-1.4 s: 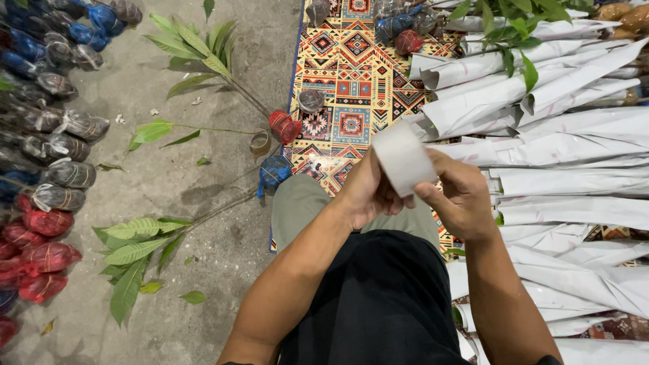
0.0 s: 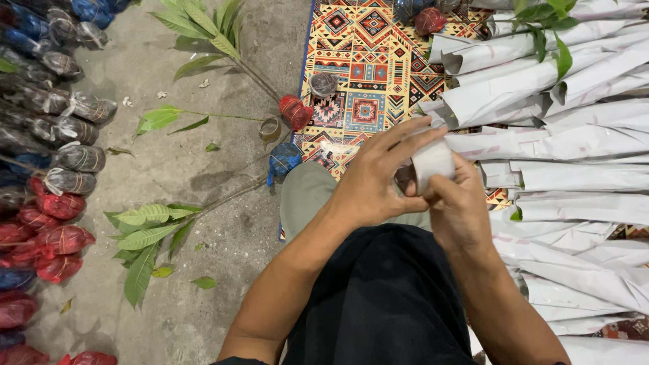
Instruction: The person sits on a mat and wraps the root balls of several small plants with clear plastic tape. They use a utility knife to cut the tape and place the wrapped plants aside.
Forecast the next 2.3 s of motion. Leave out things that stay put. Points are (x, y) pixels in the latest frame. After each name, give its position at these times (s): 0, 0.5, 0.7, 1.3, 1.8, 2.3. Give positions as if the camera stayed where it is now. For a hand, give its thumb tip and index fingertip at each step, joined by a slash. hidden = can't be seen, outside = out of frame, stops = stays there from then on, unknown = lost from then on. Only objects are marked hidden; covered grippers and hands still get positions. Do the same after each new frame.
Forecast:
roll of clear tape: (428, 165) (423, 163) (424, 165) (415, 169) (411, 168) (425, 158)
left hand: (425, 207)/(442, 130) (426, 206)/(435, 131) (424, 206)/(437, 133) (413, 201)/(428, 138) (411, 201)/(425, 145) (409, 188)/(419, 159)
right hand: (429, 179)/(418, 159) (420, 176)/(415, 155) (423, 175)/(417, 159) (419, 174)/(411, 159) (408, 188)/(400, 166) (419, 184)/(410, 169)

